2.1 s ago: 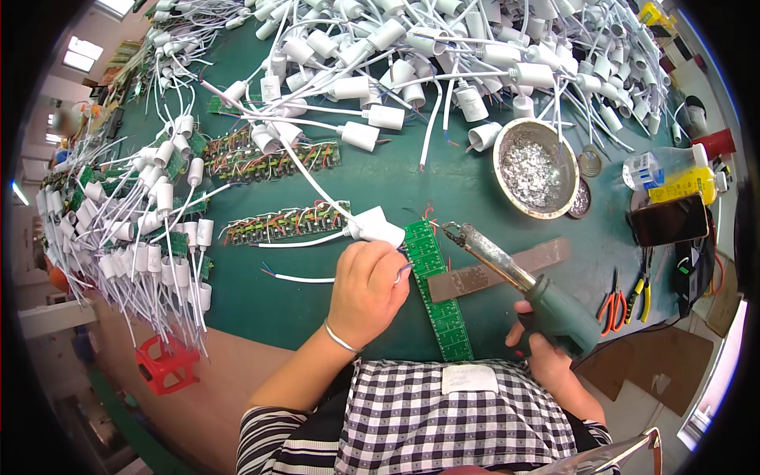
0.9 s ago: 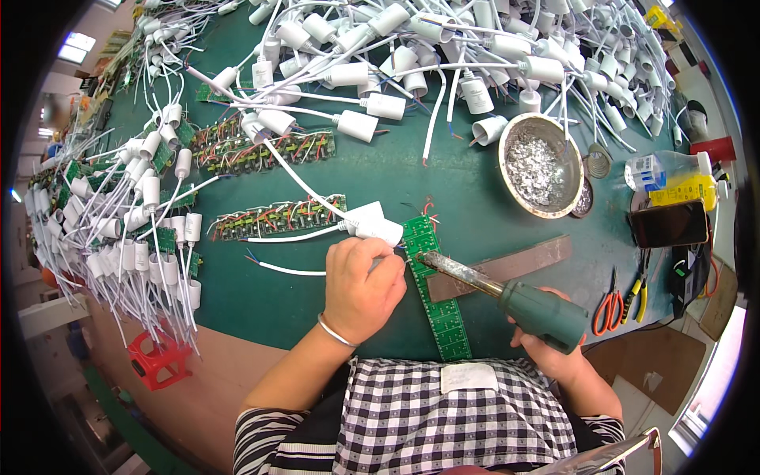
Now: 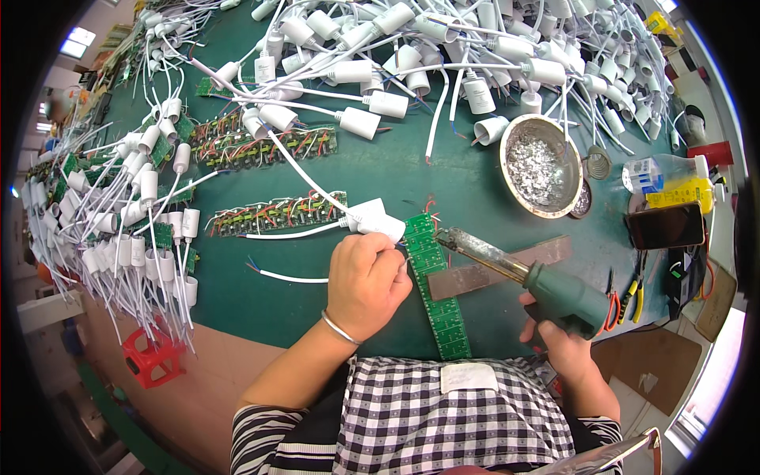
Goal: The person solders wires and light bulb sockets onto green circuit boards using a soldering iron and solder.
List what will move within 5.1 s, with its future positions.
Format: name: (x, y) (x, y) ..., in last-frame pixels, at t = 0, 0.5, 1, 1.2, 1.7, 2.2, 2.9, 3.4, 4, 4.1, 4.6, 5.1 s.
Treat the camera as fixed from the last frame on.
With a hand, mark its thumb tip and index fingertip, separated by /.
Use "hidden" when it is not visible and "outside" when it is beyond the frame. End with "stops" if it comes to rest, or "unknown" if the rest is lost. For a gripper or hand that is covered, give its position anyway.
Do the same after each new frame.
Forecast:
green soldering gun: (549, 289) (536, 296) (530, 297) (527, 296) (526, 293) (586, 278) (579, 289) (556, 286) (533, 289) (532, 289) (529, 289) (591, 277)
right hand: (534, 330)/(532, 292) (531, 333)/(534, 286) (526, 330)/(532, 283) (524, 330)/(525, 286) (527, 330)/(525, 285) (563, 318)/(563, 280) (561, 320)/(565, 281) (552, 328)/(544, 281) (538, 325)/(532, 283) (535, 325)/(529, 286) (534, 323)/(528, 288) (580, 314)/(576, 268)

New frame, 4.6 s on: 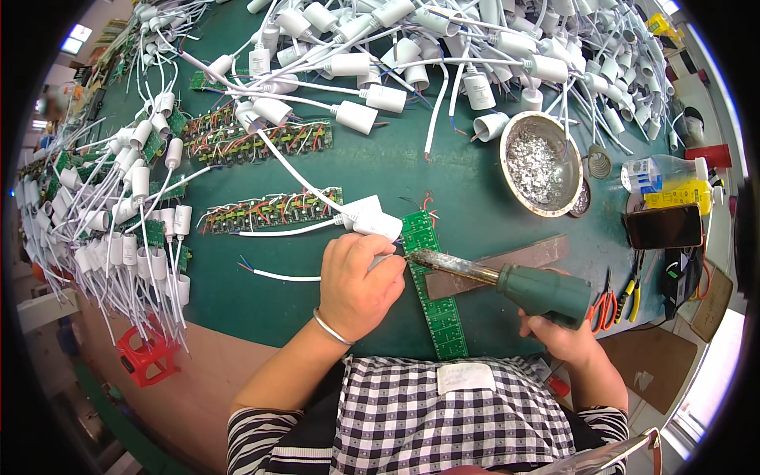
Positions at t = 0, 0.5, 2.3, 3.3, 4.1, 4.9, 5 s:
green soldering gun: (527, 287) (590, 277) (578, 276) (513, 336) (547, 320) (521, 331) (514, 332)
white bulb socket with cable: (356, 116) (356, 116) (379, 288) (379, 284) stops
left hand: (390, 269)/(397, 265) (391, 266)/(396, 263) (400, 295)/(401, 289) (397, 274)/(393, 277) stops
right hand: (532, 322)/(526, 287) (579, 314)/(574, 268) (570, 307)/(561, 274) (501, 353)/(511, 326) (514, 348)/(526, 318) (500, 357)/(502, 335) (503, 354)/(504, 331)

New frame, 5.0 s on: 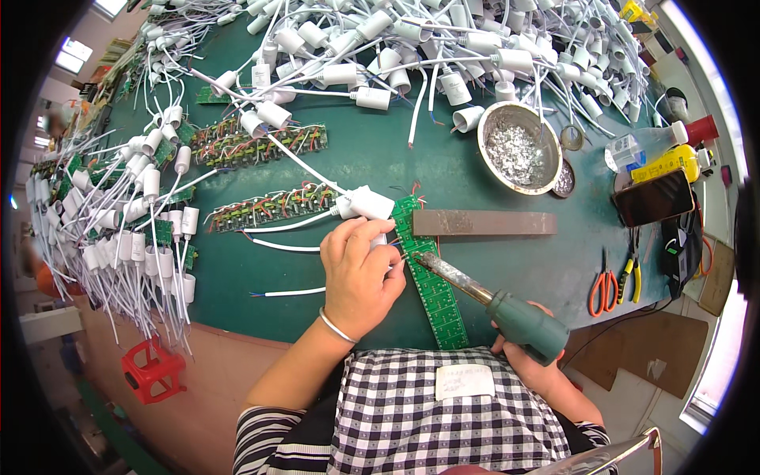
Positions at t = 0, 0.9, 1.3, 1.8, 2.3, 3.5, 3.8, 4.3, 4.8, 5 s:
green soldering gun: (514, 318) (561, 303) (571, 285) (592, 289) (593, 277) (518, 336) (515, 334) (512, 332) (526, 328) (542, 317)
white bulb socket with cable: (380, 271) (378, 270) (376, 271) (398, 236) stops
left hand: (394, 265)/(393, 261) (391, 264)/(390, 259) (369, 277)/(373, 260) (502, 64)/(508, 41) (544, 41)/outside (398, 280)/(396, 276) stops
right hand: (505, 343)/(504, 318) (533, 329)/(529, 298) (550, 314)/(551, 283) (571, 313)/(576, 283) (570, 301)/(561, 279) (508, 351)/(520, 316) (503, 352)/(514, 319) (497, 354)/(497, 332) (507, 346)/(518, 316) (520, 338)/(534, 303)

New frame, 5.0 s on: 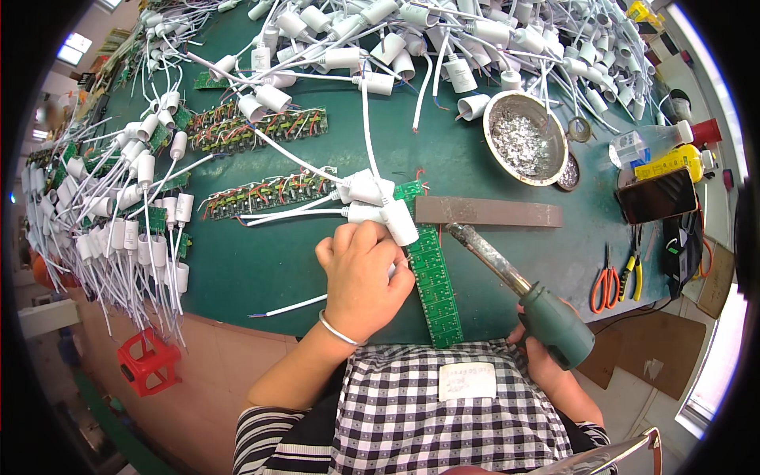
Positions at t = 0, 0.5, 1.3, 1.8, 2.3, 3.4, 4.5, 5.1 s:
green soldering gun: (545, 312) (605, 269) (532, 326) (519, 327) (541, 314) (636, 265) (641, 286) (623, 280)
white bulb socket with cable: (384, 270) (384, 270) (383, 275) (385, 273) hidden (385, 272) (430, 246) (430, 246)
white bulb socket with cable: hidden hidden hidden hidden hidden hidden (407, 16) (349, 141)
right hand: (522, 333)/(536, 298) (583, 290)/(583, 261) (511, 346)/(513, 318) (502, 348)/(503, 327) (512, 343)/(518, 312) (613, 289)/(611, 258) (624, 309)/(617, 272) (602, 308)/(602, 266)

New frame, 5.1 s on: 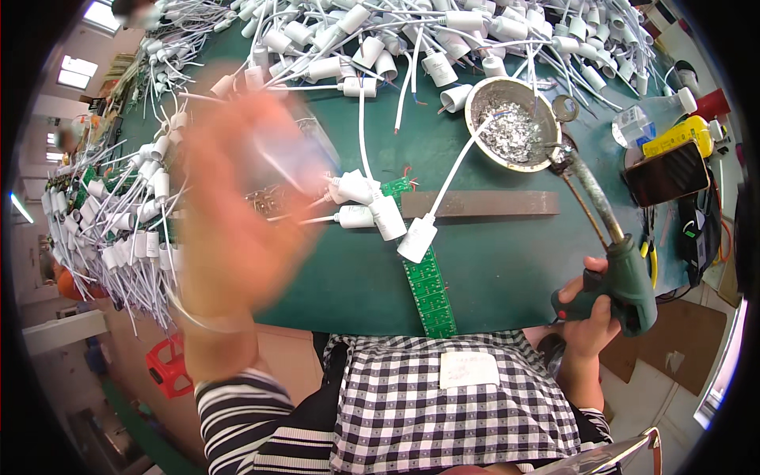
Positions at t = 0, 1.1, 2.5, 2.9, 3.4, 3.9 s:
green soldering gun: (627, 267) (533, 334) (520, 336) (528, 336) stops
white bulb socket with cable: (297, 157) (375, 285) hidden (378, 277) (374, 282) (373, 284)
left hand: (276, 162)/(249, 104) (388, 287)/(393, 275) unknown
right hand: (604, 299)/(605, 253) (510, 353)/(510, 339) (502, 352)/(505, 332) (508, 352)/(511, 327) (507, 349)/(504, 334) (505, 349)/(504, 336)

